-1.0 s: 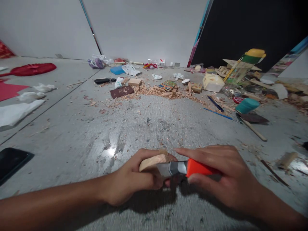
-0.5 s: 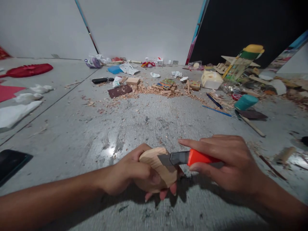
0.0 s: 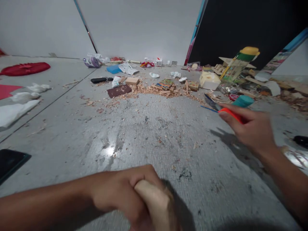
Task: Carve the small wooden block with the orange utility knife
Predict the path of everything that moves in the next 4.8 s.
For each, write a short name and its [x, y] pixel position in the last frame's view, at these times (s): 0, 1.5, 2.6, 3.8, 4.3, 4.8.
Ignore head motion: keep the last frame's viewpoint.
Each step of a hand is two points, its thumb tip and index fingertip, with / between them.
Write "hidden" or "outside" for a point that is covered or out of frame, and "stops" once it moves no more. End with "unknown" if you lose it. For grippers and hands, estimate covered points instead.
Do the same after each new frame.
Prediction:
small rounded wooden block: [156, 205] [159, 168] [156, 167] [154, 163] [153, 174] [153, 154]
orange utility knife: [224, 112] [217, 131] [191, 155] [190, 164] [214, 123] [188, 161]
left hand: [162, 226]/[194, 209] [158, 202]/[186, 176] [166, 178]/[175, 177] [165, 193]/[171, 163] [157, 210]/[177, 167] [170, 175]/[164, 144]
right hand: [215, 116]/[210, 110] [210, 133]/[200, 123] [184, 162]/[173, 145] [186, 173]/[171, 147] [209, 122]/[203, 116] [186, 167]/[175, 148]

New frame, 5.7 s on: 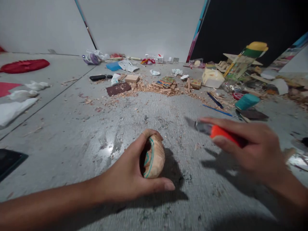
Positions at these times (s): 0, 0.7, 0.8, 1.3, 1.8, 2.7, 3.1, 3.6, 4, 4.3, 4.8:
small rounded wooden block: [153, 157] [154, 154] [153, 154] [152, 153] [152, 151] [151, 148] [151, 147] [149, 147] [150, 145] [149, 146] [149, 141]
orange utility knife: [216, 132] [192, 165] [192, 164] [214, 132] [189, 162] [183, 164] [186, 161] [217, 125] [186, 160] [184, 162] [186, 150]
left hand: [172, 186]/[161, 147] [169, 172]/[159, 144] [166, 169]/[158, 142] [168, 171]/[156, 141] [166, 166]/[156, 141] [157, 158]/[154, 136] [156, 157]/[153, 134] [161, 157]/[150, 132] [161, 156]/[151, 133] [158, 157]/[152, 136] [159, 154]/[152, 135]
right hand: [211, 130]/[200, 120] [187, 170]/[175, 148] [187, 171]/[176, 148] [211, 131]/[202, 123] [188, 163]/[176, 158] [183, 167]/[171, 150] [183, 165]/[171, 146] [218, 125]/[207, 114] [186, 159]/[172, 148] [183, 162]/[170, 149] [188, 144]/[178, 132]

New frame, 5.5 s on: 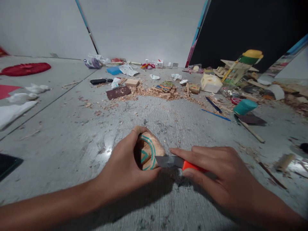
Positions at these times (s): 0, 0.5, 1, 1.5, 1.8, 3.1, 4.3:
small rounded wooden block: [149, 151] [147, 157] [148, 157] [150, 157] [148, 159] [149, 160] [145, 162]
orange utility knife: [187, 166] [189, 152] [192, 167] [178, 177] [174, 180] [176, 164] [176, 173]
left hand: [159, 163]/[152, 144] [160, 179]/[155, 149] [167, 178]/[157, 145] [159, 177]/[163, 143] [169, 189]/[161, 141] [177, 199]/[166, 140] [178, 187]/[164, 151]
right hand: [185, 165]/[170, 152] [195, 141]/[185, 134] [187, 168]/[171, 153] [174, 181]/[160, 162] [171, 183]/[158, 163] [170, 165]/[160, 154] [175, 174]/[161, 154]

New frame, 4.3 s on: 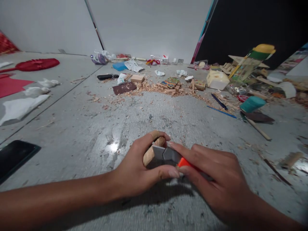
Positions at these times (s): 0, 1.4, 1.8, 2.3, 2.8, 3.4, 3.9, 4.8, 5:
small rounded wooden block: [153, 151] [153, 150] [154, 148] [153, 147] [154, 147] [152, 145] [156, 142] [156, 152] [155, 154]
orange utility knife: [183, 162] [185, 159] [182, 166] [182, 164] [183, 164] [187, 161] [188, 151] [187, 162] [186, 162]
left hand: [185, 174]/[170, 143] [178, 165]/[161, 140] [180, 174]/[161, 138] [181, 172]/[160, 137] [179, 175]/[159, 136] [173, 161]/[157, 131] [170, 153]/[154, 139] [166, 169]/[177, 146] [161, 174]/[173, 151]
right hand: [181, 163]/[168, 145] [183, 163]/[172, 145] [179, 167]/[167, 152] [179, 166]/[166, 151] [181, 167]/[167, 150] [182, 161]/[171, 145] [185, 152]/[173, 142] [185, 165]/[173, 150] [185, 165]/[173, 153]

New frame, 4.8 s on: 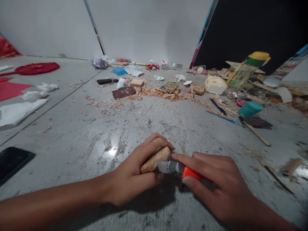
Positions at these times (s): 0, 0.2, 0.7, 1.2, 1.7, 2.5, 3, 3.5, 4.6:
small rounded wooden block: [155, 160] [154, 162] [156, 159] [153, 156] [153, 163] [152, 162] [151, 160] [153, 158] [155, 154]
orange utility knife: [187, 171] [186, 172] [191, 164] [202, 162] [186, 174] [189, 173] [189, 166] [217, 133] [190, 162]
left hand: [165, 178]/[176, 154] [160, 184]/[172, 159] [158, 192]/[170, 174] [163, 180]/[172, 141] [159, 180]/[162, 163] [161, 182]/[168, 156] [155, 177]/[163, 159] [164, 177]/[164, 151] [163, 165]/[160, 142]
right hand: [185, 174]/[173, 158] [185, 175]/[172, 161] [190, 156]/[180, 145] [197, 165]/[182, 152] [183, 176]/[168, 160] [185, 177]/[169, 161] [184, 170]/[170, 153] [214, 132]/[205, 123] [191, 163]/[177, 148]

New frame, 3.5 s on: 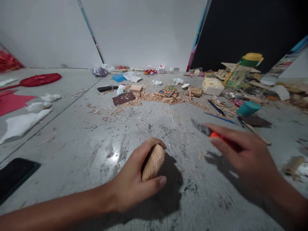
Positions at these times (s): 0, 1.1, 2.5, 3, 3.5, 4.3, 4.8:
small rounded wooden block: [153, 163] [156, 159] [154, 164] [153, 161] [138, 179] [153, 152] [156, 148]
orange utility knife: [214, 135] [189, 165] [187, 171] [188, 162] [220, 121] [190, 160] [189, 159]
left hand: [164, 182]/[164, 155] [163, 169]/[160, 147] [167, 175]/[162, 153] [164, 180]/[160, 159] [154, 178]/[154, 150] [169, 161]/[153, 153] [160, 154]/[155, 150]
right hand: [211, 134]/[202, 126] [190, 167]/[176, 152] [184, 175]/[168, 158] [186, 163]/[174, 148] [209, 124]/[203, 119] [187, 162]/[173, 153] [185, 162]/[174, 151]

